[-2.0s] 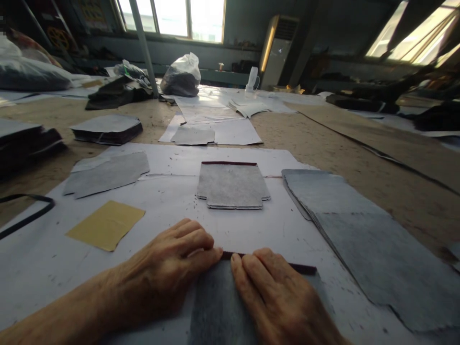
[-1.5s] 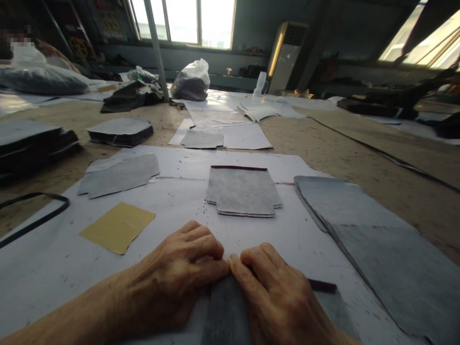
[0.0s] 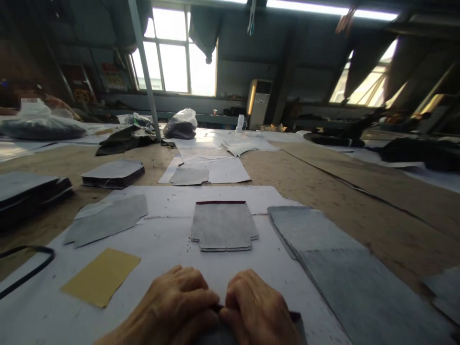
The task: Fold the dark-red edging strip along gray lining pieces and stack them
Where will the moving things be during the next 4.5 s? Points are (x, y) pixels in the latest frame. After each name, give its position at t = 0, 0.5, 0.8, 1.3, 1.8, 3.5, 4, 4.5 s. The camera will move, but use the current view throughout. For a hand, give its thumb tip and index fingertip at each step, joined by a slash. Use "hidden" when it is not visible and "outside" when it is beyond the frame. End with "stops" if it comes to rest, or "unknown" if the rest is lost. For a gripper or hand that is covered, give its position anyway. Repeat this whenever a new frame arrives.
gray lining piece with dark-red edge: (230, 334) (225, 303) (229, 277) (224, 227) stops
gray lining piece with dark-red edge: (363, 292) (363, 292) (363, 292) (363, 292) (363, 292) hidden outside outside
left hand: (210, 309)/(220, 305) (197, 275)/(190, 292) (197, 232)/(191, 244) (204, 200)/(200, 202) unknown
right hand: (233, 300)/(231, 310) (254, 277)/(254, 292) (253, 229)/(258, 237) (239, 202)/(242, 202) (279, 209)/(270, 205) unknown

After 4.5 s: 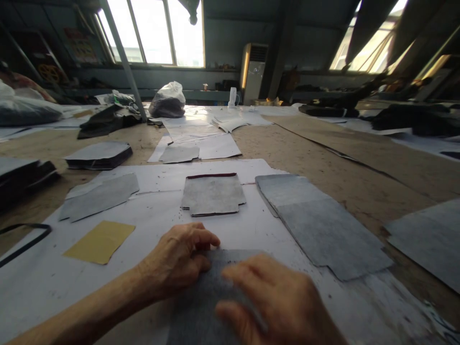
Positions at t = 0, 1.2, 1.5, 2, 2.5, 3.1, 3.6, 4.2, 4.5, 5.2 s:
gray lining piece with dark-red edge: (216, 297) (221, 292) (218, 291) (210, 291) (208, 282) (209, 285) (205, 286) (203, 283) (205, 288) (247, 298)
left hand: (203, 261)/(220, 249) (203, 267)/(220, 272) (198, 262)/(221, 264) (184, 263)/(207, 263) (180, 264)/(199, 264) (173, 268)/(195, 263) (155, 293)/(183, 277) (157, 294)/(182, 278) (156, 296)/(182, 281) (222, 274)/(238, 265)
right hand: (231, 304)/(220, 292) (250, 265)/(230, 255) (245, 276)/(225, 269) (245, 274)/(222, 262) (220, 267)/(203, 264) (212, 269)/(201, 277) (212, 275)/(190, 256) (215, 275)/(186, 257) (213, 270)/(180, 261) (322, 290)/(294, 274)

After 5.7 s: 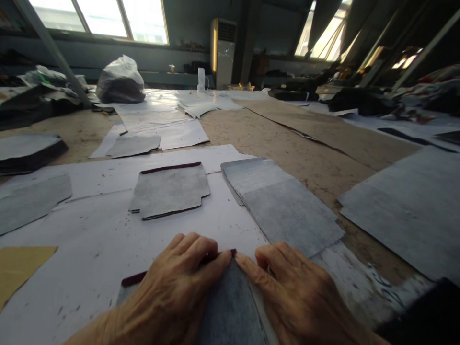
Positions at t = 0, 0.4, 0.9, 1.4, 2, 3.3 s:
gray lining piece with dark-red edge: (198, 311) (196, 312) (206, 312) (194, 260) (175, 193) (168, 188)
left hand: (210, 274)/(236, 256) (210, 289)/(238, 255) (184, 277)/(192, 253) (155, 260)/(149, 276) (152, 164)/(150, 169) (195, 213)/(204, 207)
right hand: (269, 284)/(240, 259) (275, 274)/(248, 255) (248, 257)/(231, 253) (231, 234)/(233, 251) (190, 158)/(195, 162) (303, 252)/(288, 238)

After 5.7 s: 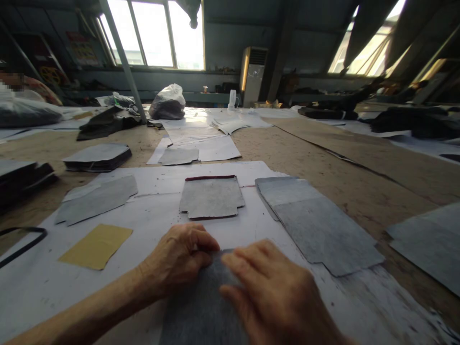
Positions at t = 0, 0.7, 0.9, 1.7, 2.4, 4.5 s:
gray lining piece with dark-red edge: (212, 302) (222, 298) (222, 295) (208, 297) (201, 288) (241, 301)
left hand: (207, 255)/(220, 257) (203, 267)/(224, 266) (203, 269)/(224, 266) (180, 264)/(205, 257) (169, 262)/(193, 255) unknown
right hand: (230, 288)/(222, 280) (254, 267)/(239, 260) (257, 272)/(239, 264) (239, 268)/(221, 265) (214, 271)/(201, 273) (316, 290)/(287, 272)

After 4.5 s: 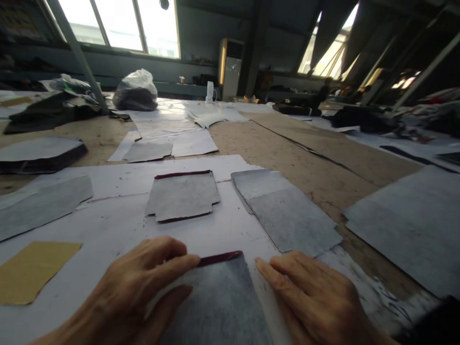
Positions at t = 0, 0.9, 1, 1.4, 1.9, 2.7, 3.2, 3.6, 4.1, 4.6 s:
gray lining piece with dark-red edge: (208, 309) (204, 300) (205, 299) (201, 295) (201, 301) (226, 279) (214, 264) (205, 251) (189, 202) (189, 200)
right hand: (284, 281)/(258, 267) (268, 283)/(243, 257) (267, 283)/(243, 257) (276, 261)/(258, 249) (277, 265)/(256, 253) (236, 246)/(235, 263) unknown

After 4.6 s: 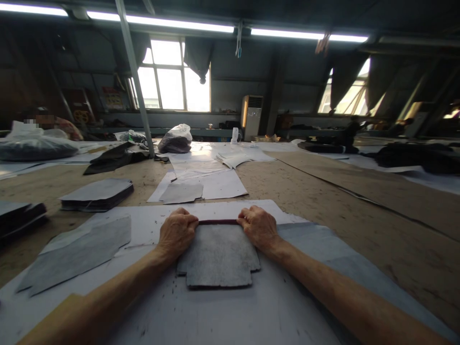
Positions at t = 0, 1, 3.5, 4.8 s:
gray lining piece with dark-red reverse: (367, 287) (367, 287) outside hidden
left hand: (197, 220)/(195, 225) (186, 211)/(188, 202) outside outside
right hand: (239, 218)/(242, 218) (339, 309)/(332, 296) unknown

